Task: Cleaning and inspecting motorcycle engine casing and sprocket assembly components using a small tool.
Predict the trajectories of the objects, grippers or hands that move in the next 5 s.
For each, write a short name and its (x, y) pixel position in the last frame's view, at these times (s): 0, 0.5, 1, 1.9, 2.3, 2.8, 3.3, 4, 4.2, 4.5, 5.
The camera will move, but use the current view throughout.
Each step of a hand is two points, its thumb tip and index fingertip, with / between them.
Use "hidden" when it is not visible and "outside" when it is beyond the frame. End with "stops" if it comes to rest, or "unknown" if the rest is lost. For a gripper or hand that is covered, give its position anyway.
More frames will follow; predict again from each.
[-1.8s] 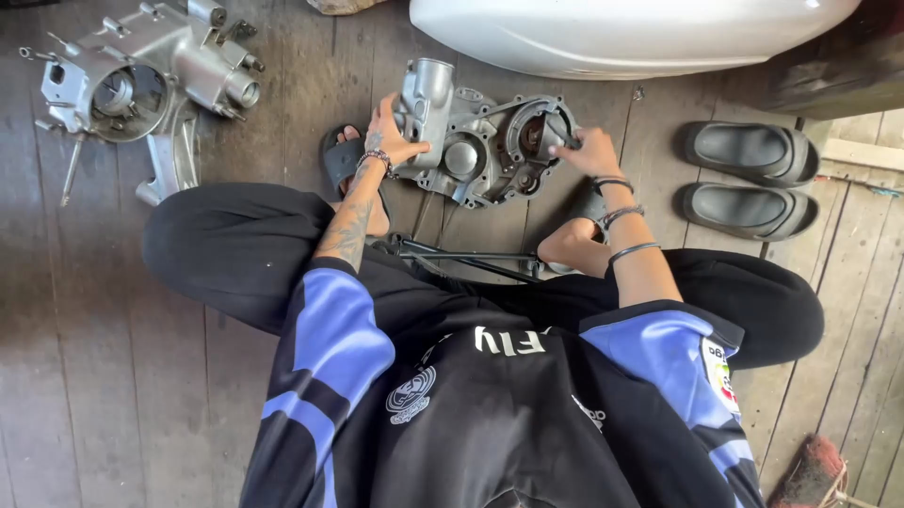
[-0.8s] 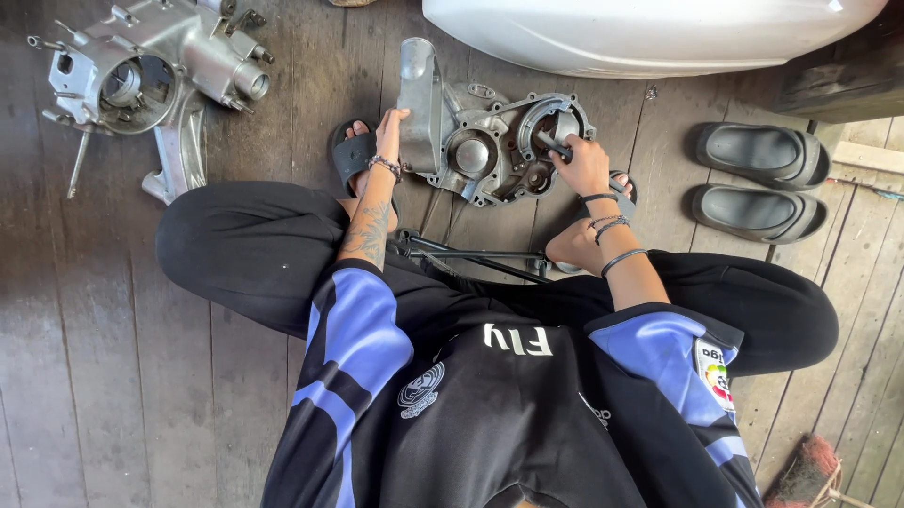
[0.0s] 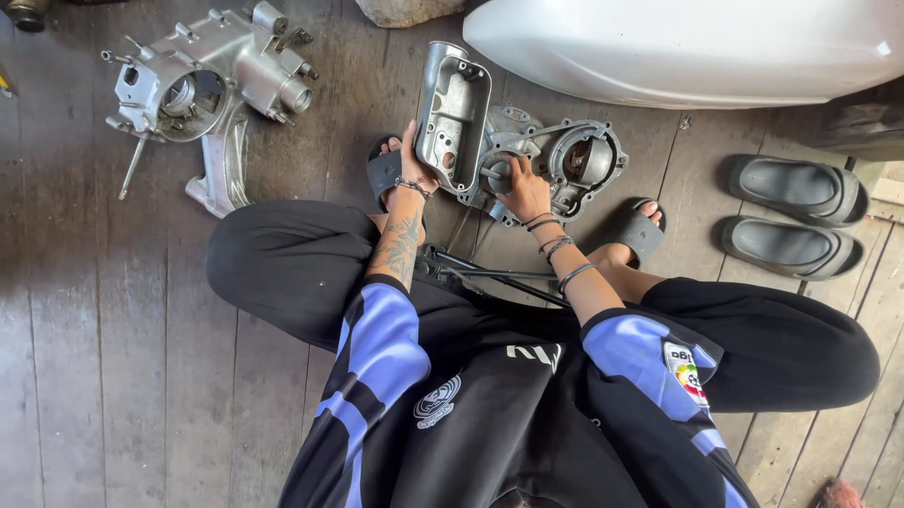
silver open box housing with tube neck: (453, 120) (470, 120) (486, 97) (487, 109) (507, 130) (523, 145) (543, 136) (501, 123) stops
round domed metal piston: (499, 172) (564, 117) (492, 148) (497, 159) (500, 175) (509, 189) (510, 171) (478, 163) stops
curved metal brake shoe: (566, 137) (566, 137) (566, 137) (566, 137) (566, 137) (566, 137) (566, 137) (566, 137) (566, 137) (597, 138) (576, 141)
dark flat metal lever tool: (537, 134) (611, 123) (523, 147) (535, 131) (565, 133) (573, 142) (598, 145) (549, 151) (552, 151) (574, 153) (554, 160)
left hand: (421, 113)/(442, 123) (439, 117)/(459, 122) (450, 96)/(481, 97) (455, 100)/(483, 103) (472, 113)/(499, 121) (488, 114)/(508, 142) (525, 172)/(492, 134) (487, 157)/(467, 135) stops
right hand: (500, 196)/(508, 159) (567, 127)/(600, 111) (489, 175)/(509, 125) (478, 180)/(505, 128) (548, 139)/(558, 126) (551, 148)/(549, 159) (570, 149)/(571, 166) (541, 170)/(559, 162) (547, 168)/(561, 164) (565, 167)/(576, 168) (547, 176)/(562, 169)

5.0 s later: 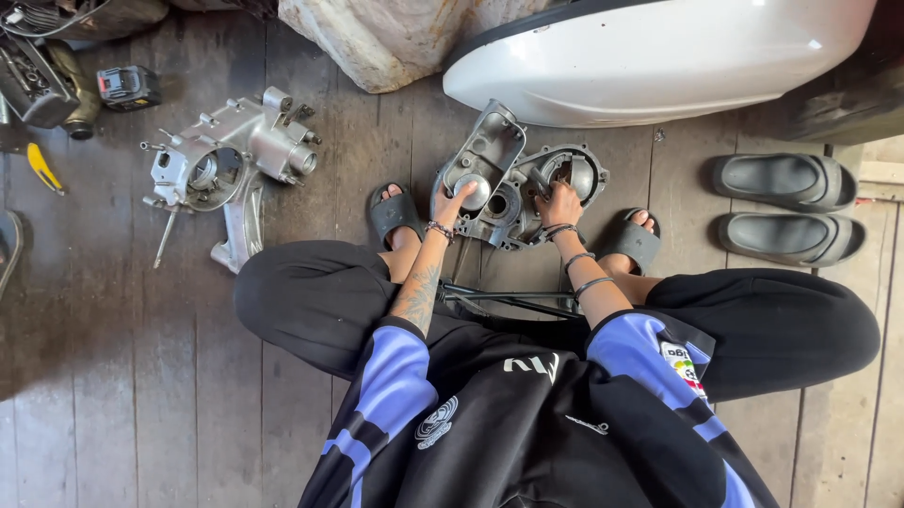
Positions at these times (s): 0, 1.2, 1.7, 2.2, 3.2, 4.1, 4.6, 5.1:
silver open box housing with tube neck: (484, 155) (506, 164) (512, 168) (501, 168) (498, 159) (525, 154) stops
round domed metal piston: (472, 190) (490, 196) (496, 198) (488, 199) (487, 193) (507, 191) stops
curved metal brake shoe: (554, 161) (552, 180) (552, 180) (552, 180) (548, 182) (541, 150) (533, 143) (532, 142)
dark flat metal lever tool: (541, 183) (592, 176) (622, 179) (599, 185) (552, 188) (571, 160) (554, 150) (562, 153)
metal selector housing with round plate: (578, 176) (580, 185) (608, 180) (582, 194) (589, 198) (589, 198) (589, 198) hidden
left hand: (480, 182)/(455, 173) (495, 190)/(459, 181) (502, 193)/(465, 182) (496, 192)/(457, 185) (492, 187)/(458, 184) (515, 186)/(478, 173) (511, 186)/(481, 175) (508, 183)/(483, 174)
right hand: (537, 198)/(550, 190) (567, 199)/(597, 177) (587, 187)/(626, 180) (567, 203)/(603, 190) (532, 203)/(553, 196) (547, 163)/(551, 160) (528, 163)/(542, 156) (539, 159)/(549, 153)

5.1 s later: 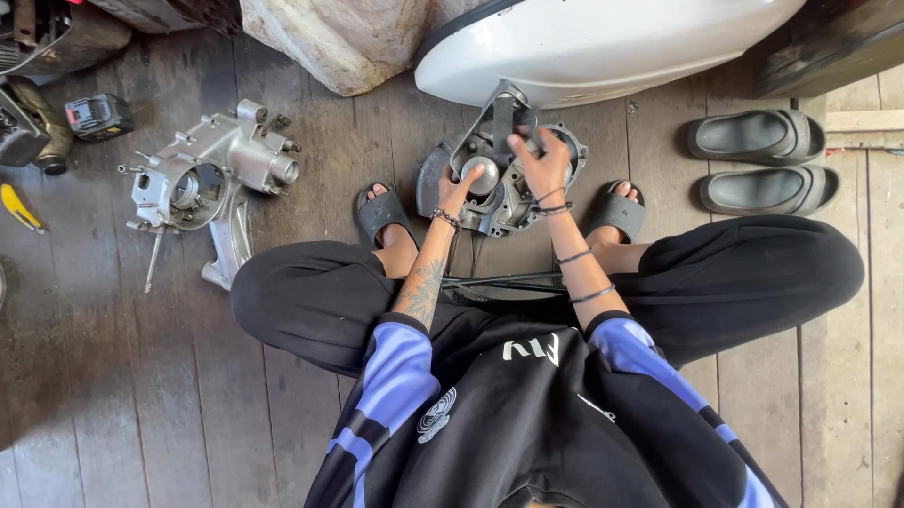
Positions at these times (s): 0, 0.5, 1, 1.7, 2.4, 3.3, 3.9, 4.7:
silver open box housing with tube neck: (494, 138) (528, 134) (544, 141) (558, 142) (552, 150) (557, 142) (551, 146) (540, 156)
round domed metal piston: (480, 175) (504, 174) (535, 208) (529, 209) (543, 217) (543, 213) (535, 218) (533, 224)
curved metal brake shoe: (503, 124) (539, 120) (559, 126) (565, 130) (554, 147) (553, 138) (557, 140) (531, 162)
dark flat metal lever tool: (533, 130) (585, 129) (603, 96) (618, 106) (621, 106) (620, 107) (614, 109) (606, 112)
left hand: (484, 167)/(459, 162) (514, 165)/(492, 150) (580, 185)/(553, 107) (578, 178)/(565, 106) (578, 171)/(558, 126) (568, 165)/(543, 118) (566, 165)/(543, 112) (535, 172)/(514, 131)
right hand: (511, 139)/(519, 131) (564, 119)/(564, 135) (581, 105)/(570, 123) (583, 117)/(585, 122) (583, 118)/(584, 125) (586, 112)/(585, 122) (585, 116)/(583, 126) (567, 126)/(570, 125)

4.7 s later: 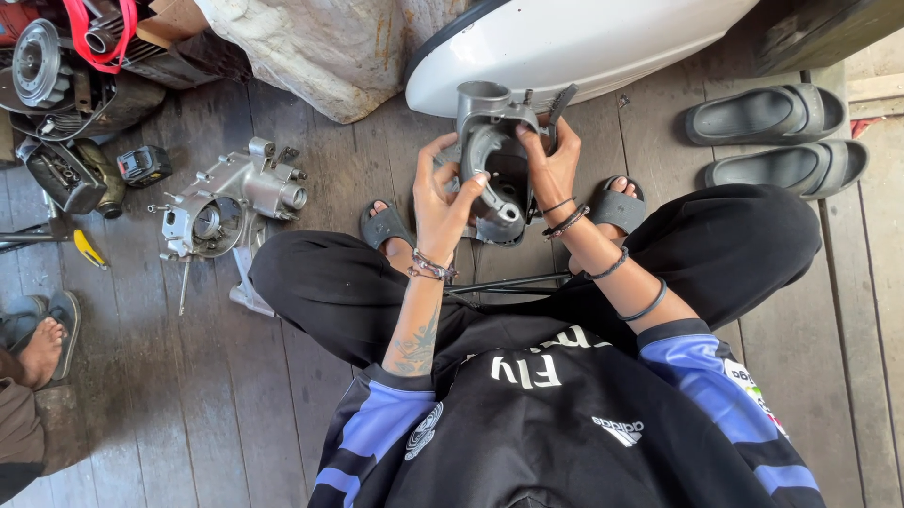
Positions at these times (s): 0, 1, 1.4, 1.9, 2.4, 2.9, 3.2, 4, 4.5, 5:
silver open box housing with tube neck: (499, 159) (498, 165) (498, 164) (501, 165) (501, 164) (504, 162) (505, 160) (529, 133) (535, 131) (524, 133)
round domed metal piston: (500, 226) (503, 219) (504, 219) (508, 221) (502, 221) (507, 217) (508, 213) (516, 197) (522, 197) (522, 203)
curved metal brake shoe: (473, 167) (484, 34) (474, 64) (493, 102) (497, 95) (496, 80) outside (522, 149) (539, 159) (536, 162)
dark flat metal lever tool: (557, 110) (555, 107) (557, 103) (561, 106) (561, 105) (563, 104) (565, 104) (598, 94) (602, 96) (594, 95)
left hand: (481, 176)/(457, 139) outside (500, 64)/(492, 55) (506, 82)/(503, 83) (465, 66)/(476, 55) (492, 58)/(490, 58) outside (503, 184)/(497, 153) (516, 186)/(521, 151) (535, 188)/(527, 165)
right hand: (520, 128)/(525, 127) (523, 127)/(525, 130) (523, 126)/(525, 125) (530, 124)/(529, 128) (529, 124)/(532, 137) (532, 122)/(533, 128) (534, 120)/(540, 134) (565, 103)/(565, 117) (573, 100)/(570, 117) (559, 106)/(562, 121)

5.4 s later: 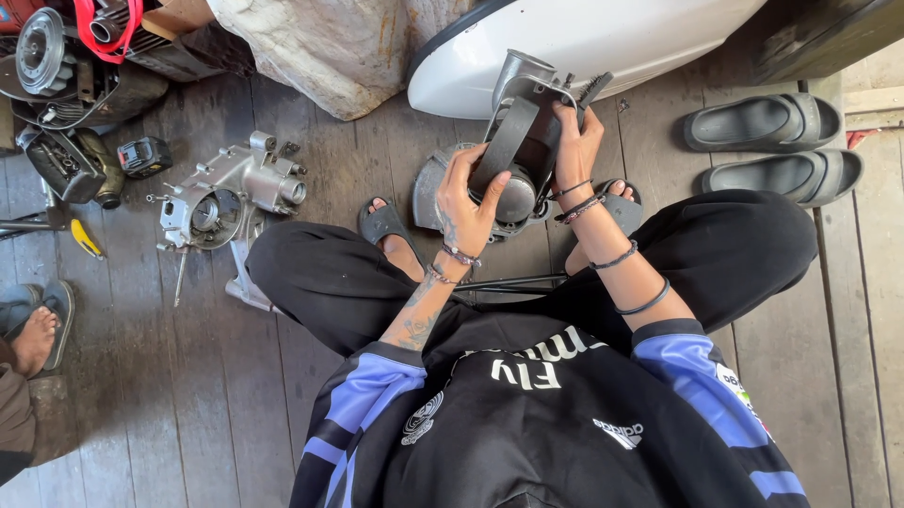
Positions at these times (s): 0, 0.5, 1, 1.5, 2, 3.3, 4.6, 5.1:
silver open box housing with tube neck: (520, 138) (516, 143) (512, 151) (478, 158) (461, 166) (530, 173) (519, 184) (519, 184)
round domed metal piston: (513, 199) (508, 203) (505, 207) (480, 202) (470, 209) (523, 211) (507, 205) (507, 205)
curved metal brake shoe: (503, 143) (494, 140) (490, 138) (451, 148) (443, 153) (522, 155) hidden hidden
dark flat metal lever tool: (590, 95) (582, 100) (569, 103) (572, 92) (549, 156) (681, 90) (568, 63) (506, 83)
metal selector housing with round plate: hidden hidden hidden (533, 173) (536, 171) (648, 130) (502, 93) (455, 90)
left hand: (507, 169)/(489, 150) (502, 167)/(472, 151) (489, 165)/(486, 142) (446, 169)/(464, 169) (447, 175)/(437, 163) (522, 174)/(514, 169) (458, 42)/(513, 70) (401, 52)/(441, 33)
right hand: (559, 105)/(561, 121) (549, 111)/(555, 126) (543, 110)/(547, 126) (544, 89)/(544, 105) (520, 174)/(557, 170) (637, 140)/(699, 114) (555, 84)/(571, 50) (496, 103)/(502, 90)

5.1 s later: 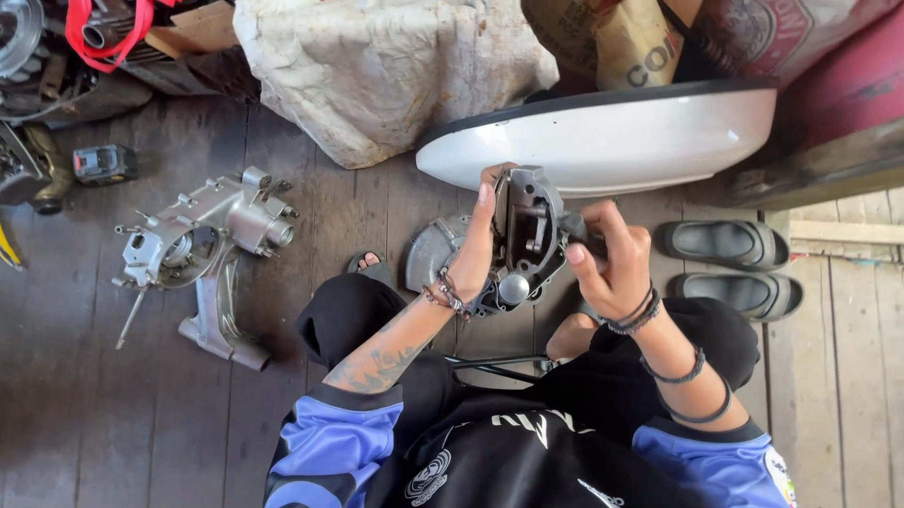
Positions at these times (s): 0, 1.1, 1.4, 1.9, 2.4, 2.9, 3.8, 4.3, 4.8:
dark flat metal lever tool: (582, 231) (555, 240) (579, 252) (626, 250) (632, 223) (664, 231) (598, 211) (589, 232) (591, 222)
metal selector housing with round plate: (525, 222) (502, 261) (496, 241) (525, 262) (533, 240) (541, 257) (519, 189) (506, 208) (522, 213)
left hand: (486, 184)/(520, 165) (480, 229)/(498, 221) (481, 184)/(529, 210) (527, 203)/(572, 265) (547, 197)/(565, 229) (558, 218)/(562, 252) (491, 158)/(532, 155) (473, 160)/(530, 161) (500, 175)/(524, 154)
right hand: (574, 252)/(572, 231) (537, 242)/(530, 228) (558, 254)/(564, 239) (561, 266)/(602, 242) (533, 266)/(589, 229) (557, 275)/(621, 239) (603, 207)/(607, 184) (573, 247)/(592, 197) (582, 224)/(589, 210)

